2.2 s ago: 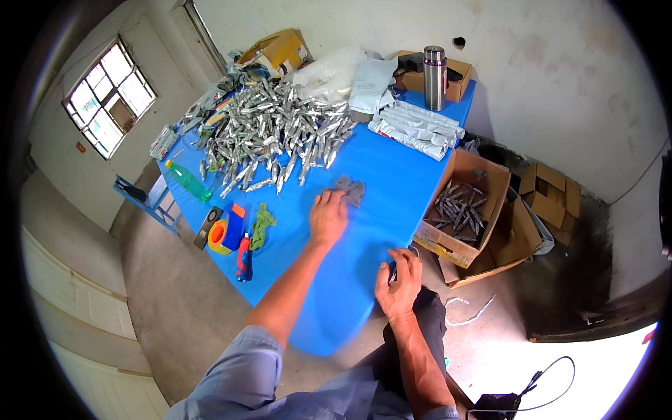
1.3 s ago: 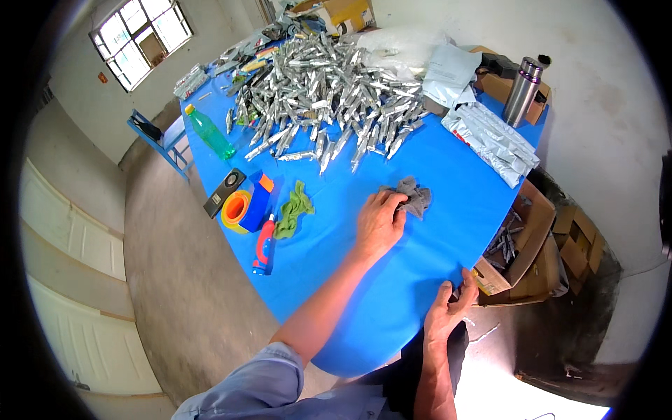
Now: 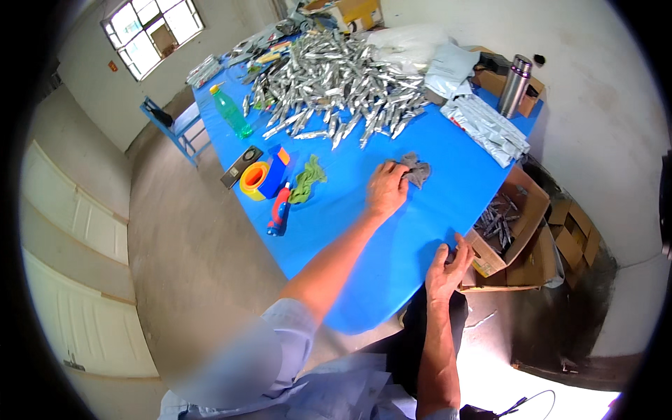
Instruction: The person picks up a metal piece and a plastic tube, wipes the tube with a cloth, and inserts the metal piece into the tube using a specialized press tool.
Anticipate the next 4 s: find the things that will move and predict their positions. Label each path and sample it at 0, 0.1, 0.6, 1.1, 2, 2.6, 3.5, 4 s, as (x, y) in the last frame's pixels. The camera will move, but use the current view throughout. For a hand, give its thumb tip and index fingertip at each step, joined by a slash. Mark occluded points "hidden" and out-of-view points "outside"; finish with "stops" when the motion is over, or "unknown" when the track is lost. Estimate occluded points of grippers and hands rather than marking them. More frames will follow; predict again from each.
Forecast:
silver foil-wrapped metal piece: (368, 131) (368, 131) (368, 131) (366, 131) (412, 204) (441, 210) (427, 260) (397, 334)
left hand: (404, 179)/(405, 170) (403, 180)/(405, 170) (368, 155)/(359, 145) (356, 147)/(352, 148) (394, 176)/(388, 188) (435, 186)/(435, 195) (419, 253)/(425, 252) (389, 329)/(393, 326)
right hand: (444, 247)/(457, 235) (444, 247)/(457, 235) (444, 251)/(455, 239) (445, 250)/(453, 241) (424, 241)/(440, 224) (439, 219)/(426, 213) (426, 272)/(410, 267) (391, 341)/(381, 343)

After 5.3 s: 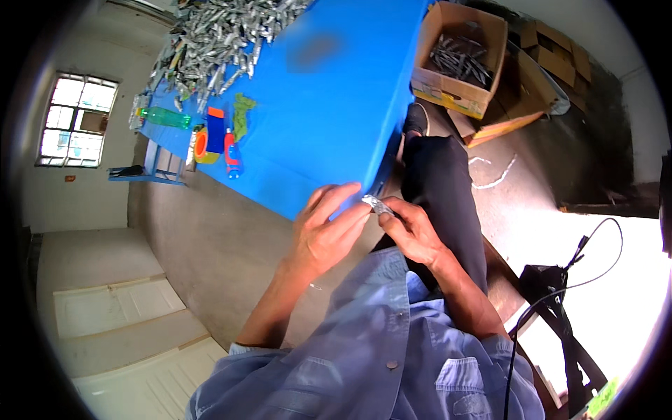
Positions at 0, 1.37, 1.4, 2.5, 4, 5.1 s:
silver foil-wrapped metal piece: (378, 207) (381, 220) (381, 220) (380, 218) (384, 200) (382, 204)
left hand: (360, 213)/(364, 206) (358, 223)/(359, 217) (358, 223)/(359, 217) (361, 214)/(360, 213) (377, 226)/(382, 206) (377, 216)/(378, 208)
right hand: (383, 219)/(374, 210) (373, 230)/(372, 214) (373, 230)/(372, 214) (375, 229)/(372, 215) (389, 213)/(379, 213) (388, 214)/(375, 205)

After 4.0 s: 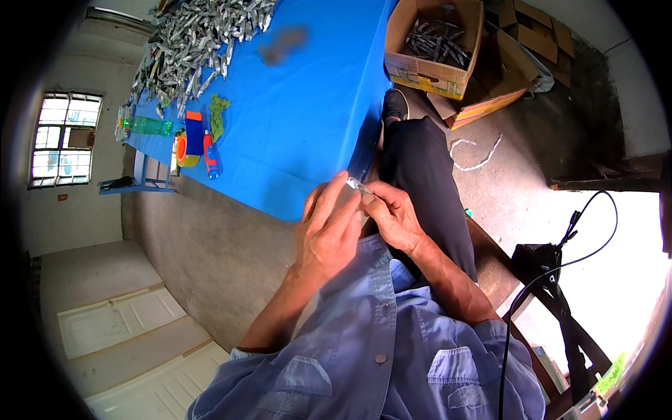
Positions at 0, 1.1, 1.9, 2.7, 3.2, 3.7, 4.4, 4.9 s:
left hand: (353, 213)/(355, 193) (352, 203)/(352, 195) (355, 206)/(353, 197) (361, 204)/(361, 189) (361, 204)/(361, 189) (359, 203)/(361, 190) (352, 204)/(357, 187) (351, 197)/(352, 185)

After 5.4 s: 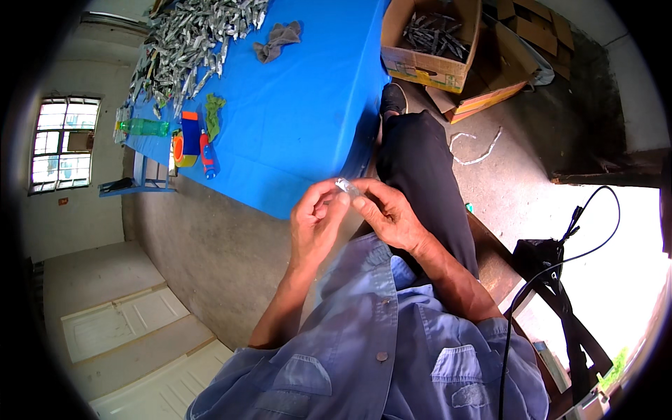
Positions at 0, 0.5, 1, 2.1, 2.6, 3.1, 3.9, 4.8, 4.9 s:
silver foil-wrapped metal piece: (349, 188) (354, 198) (354, 188) (355, 192) (355, 196) (354, 193) (361, 192) (367, 178) (367, 176)
left hand: (344, 197)/(342, 183) (343, 195)/(341, 190) (335, 192)/(333, 186) (341, 200)/(344, 195) (337, 201)/(341, 191) (339, 205)/(346, 192) (345, 206)/(344, 188) (282, 123)/(279, 120) (268, 122)/(262, 119)
right hand: (353, 202)/(347, 190) (351, 209)/(347, 192) (353, 203)/(352, 187) (351, 207)/(349, 188) (350, 210)/(348, 189) (353, 208)/(350, 188) (356, 203)/(351, 185) (363, 193)/(362, 178) (365, 191)/(364, 177)

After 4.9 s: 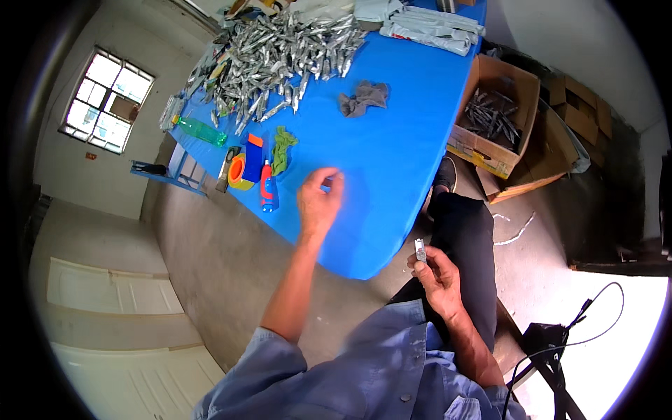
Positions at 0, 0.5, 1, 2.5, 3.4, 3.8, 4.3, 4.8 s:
silver foil-wrapped metal piece: (420, 251) (416, 252) (404, 245) (396, 239) stops
red and blue utility knife: (268, 186) (263, 181) (359, 251) (384, 270) stops
left hand: (338, 177)/(333, 172) (267, 189)/(255, 180) (350, 265)/(347, 238) (381, 282)/(382, 256) (383, 281)/(380, 255) (381, 278)/(376, 254) (379, 280)/(376, 255) (380, 281)/(381, 257)
right hand: (416, 265)/(416, 251) (408, 264)/(410, 250) (404, 257)/(406, 243) (396, 253)/(401, 246) stops

